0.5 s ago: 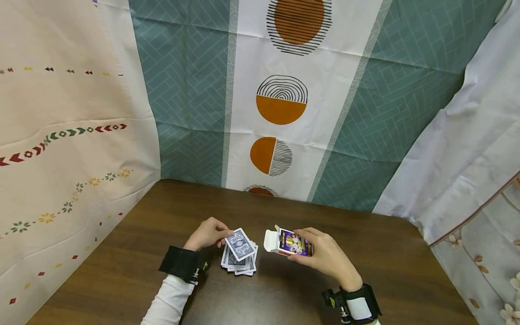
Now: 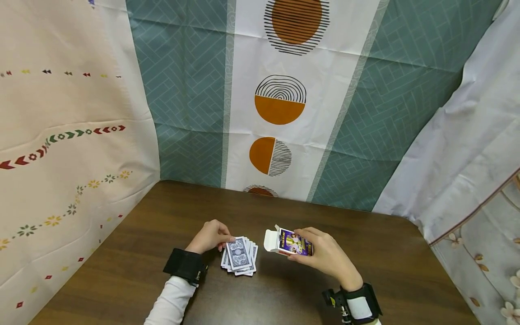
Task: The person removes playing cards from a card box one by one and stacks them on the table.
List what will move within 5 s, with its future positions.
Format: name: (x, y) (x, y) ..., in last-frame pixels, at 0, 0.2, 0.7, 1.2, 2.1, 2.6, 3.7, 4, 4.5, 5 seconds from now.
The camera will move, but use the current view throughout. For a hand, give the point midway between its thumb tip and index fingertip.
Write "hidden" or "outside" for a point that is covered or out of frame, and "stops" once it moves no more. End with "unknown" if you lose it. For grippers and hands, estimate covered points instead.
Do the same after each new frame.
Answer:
blue-backed playing card: hidden hidden hidden hidden hidden (267, 242) (233, 241) (234, 250) (235, 251) hidden
left hand: (230, 242) (229, 241) (229, 241) (228, 240) (266, 250) (266, 248) (229, 230) (229, 236) (229, 237) (262, 248)

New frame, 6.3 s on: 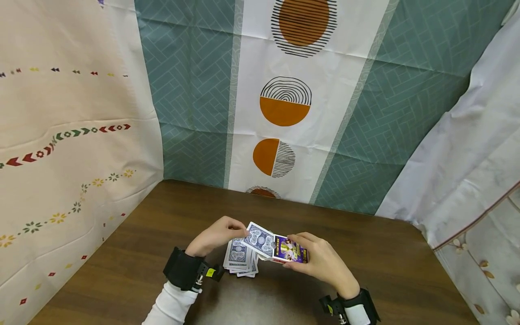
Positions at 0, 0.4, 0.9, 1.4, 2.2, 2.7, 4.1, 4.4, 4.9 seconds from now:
blue-backed playing card: (259, 239) (242, 226) (236, 250) (235, 257) (235, 257) (235, 257) (235, 257) hidden hidden
blue-backed playing card: hidden hidden hidden hidden hidden hidden (238, 239) (236, 252) (237, 251)
left hand: (244, 236) (227, 226) (229, 235) (233, 234) (265, 251) (269, 255) (228, 228) (228, 237) (228, 238)

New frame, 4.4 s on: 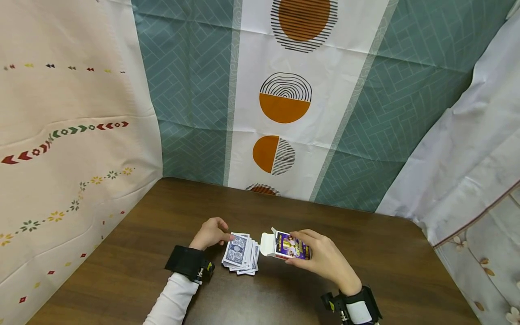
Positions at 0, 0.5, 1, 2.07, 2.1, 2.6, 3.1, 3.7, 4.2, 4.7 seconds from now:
blue-backed playing card: hidden hidden hidden (251, 234) (249, 234) (235, 241) (234, 251) (237, 256) stops
left hand: (228, 235) (228, 236) (265, 249) (239, 231) (238, 230) (225, 231) (223, 236) (257, 236) (267, 252) (270, 251)

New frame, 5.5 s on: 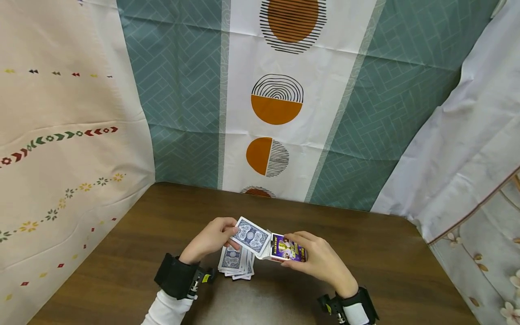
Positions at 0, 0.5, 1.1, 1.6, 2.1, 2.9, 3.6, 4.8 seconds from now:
blue-backed playing card: (250, 236) (226, 249) (228, 254) (230, 260) (230, 260) (230, 260) hidden hidden
blue-backed playing card: hidden hidden hidden hidden hidden (254, 233) (234, 250) hidden
left hand: (237, 233) (225, 233) (223, 241) (251, 243) (259, 257) (243, 228) (234, 232) (261, 252)

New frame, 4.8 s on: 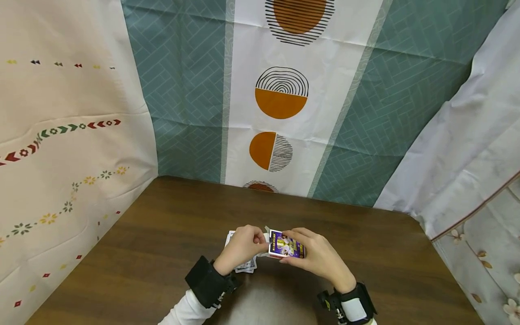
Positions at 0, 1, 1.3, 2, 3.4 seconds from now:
purple card box: (287, 245) (291, 241) (290, 241) (289, 243) (285, 262)
blue-backed playing card: hidden (256, 231) (248, 222) (227, 236) (235, 247)
left hand: (264, 247) (246, 228) (236, 220) (225, 221) (267, 262)
right hand: (280, 249) (284, 245) (283, 245) (283, 246) (282, 261)

